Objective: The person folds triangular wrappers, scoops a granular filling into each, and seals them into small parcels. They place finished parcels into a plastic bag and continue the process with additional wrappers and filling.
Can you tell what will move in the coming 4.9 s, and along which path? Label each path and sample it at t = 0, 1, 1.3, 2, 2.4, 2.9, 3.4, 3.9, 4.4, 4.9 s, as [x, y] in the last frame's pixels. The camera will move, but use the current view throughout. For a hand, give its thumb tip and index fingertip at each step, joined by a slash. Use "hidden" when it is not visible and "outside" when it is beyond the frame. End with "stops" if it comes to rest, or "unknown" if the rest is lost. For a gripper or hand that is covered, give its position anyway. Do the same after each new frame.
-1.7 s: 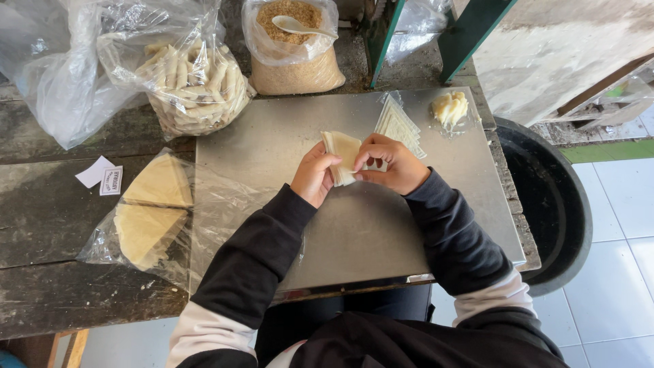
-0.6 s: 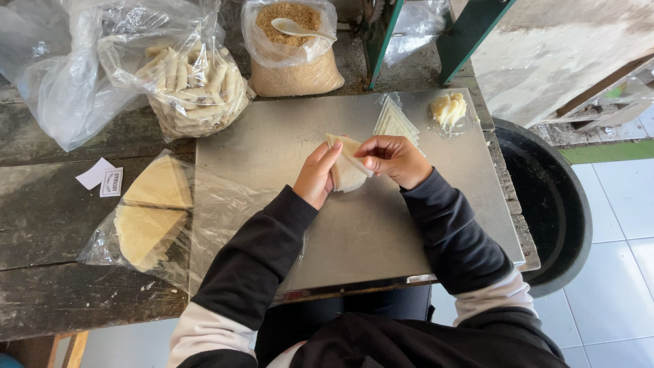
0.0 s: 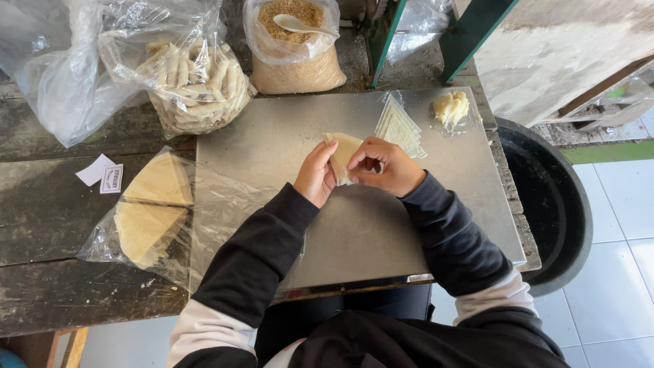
thin triangular wrapper: hidden [382, 140] [404, 134] [382, 138] [395, 140] [396, 139] [398, 142] [398, 145] [397, 137] [397, 137]
left hand: [330, 141]/[342, 144] [349, 157]/[349, 143] [347, 154]/[348, 142] [346, 153]/[346, 140] [344, 152]/[345, 139] [346, 152]/[346, 139] [345, 154]/[346, 141] [345, 154]/[347, 141] [331, 142]/[342, 138] [329, 140]/[342, 140]
right hand: [354, 181]/[353, 170] [399, 131]/[394, 129] [414, 115]/[413, 113] [387, 131]/[387, 128] [403, 121]/[406, 121] [407, 133]/[412, 130] [415, 139]/[419, 137] [415, 143]/[420, 141] [394, 143]/[403, 129] [360, 169]/[358, 165]

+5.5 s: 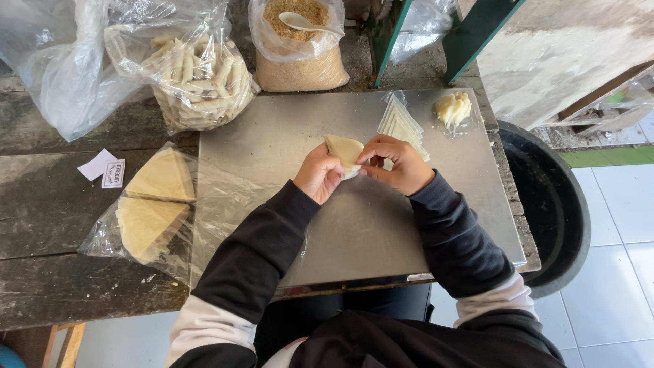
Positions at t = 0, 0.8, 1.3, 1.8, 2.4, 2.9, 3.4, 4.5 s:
stack of triangular wrappers: [344, 154] [351, 158] [350, 166] stops
thin triangular wrapper: hidden [357, 156] [356, 160] [377, 158] [388, 153] [401, 150] stops
left hand: [338, 168]/[351, 143] [354, 167]/[354, 141] [361, 165]/[352, 139] [355, 161]/[351, 144] [351, 155]/[351, 145] stops
right hand: [363, 174]/[360, 163] [367, 158]/[366, 152] [360, 169]/[365, 159] [385, 144]/[379, 145] [395, 141]/[390, 140] [410, 143]/[415, 142] stops

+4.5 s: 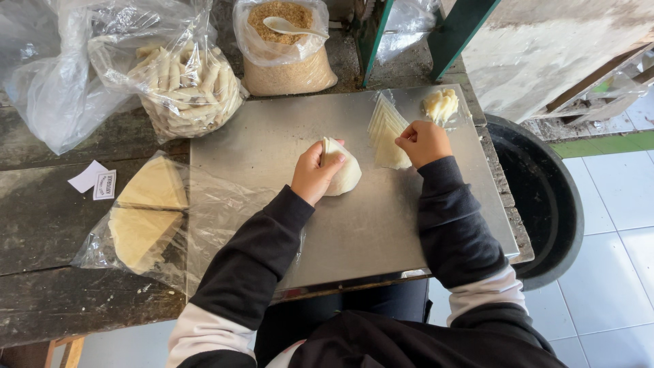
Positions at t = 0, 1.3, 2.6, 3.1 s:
thin triangular wrapper: hidden hidden [373, 143] [394, 153]
left hand: [343, 156]/[342, 146] [319, 140]/[333, 143] [331, 149]/[338, 141] [331, 149]/[338, 141]
right hand: [398, 142]/[406, 141] [354, 173]/[351, 168] [385, 136]/[385, 137] [409, 147]/[412, 148]

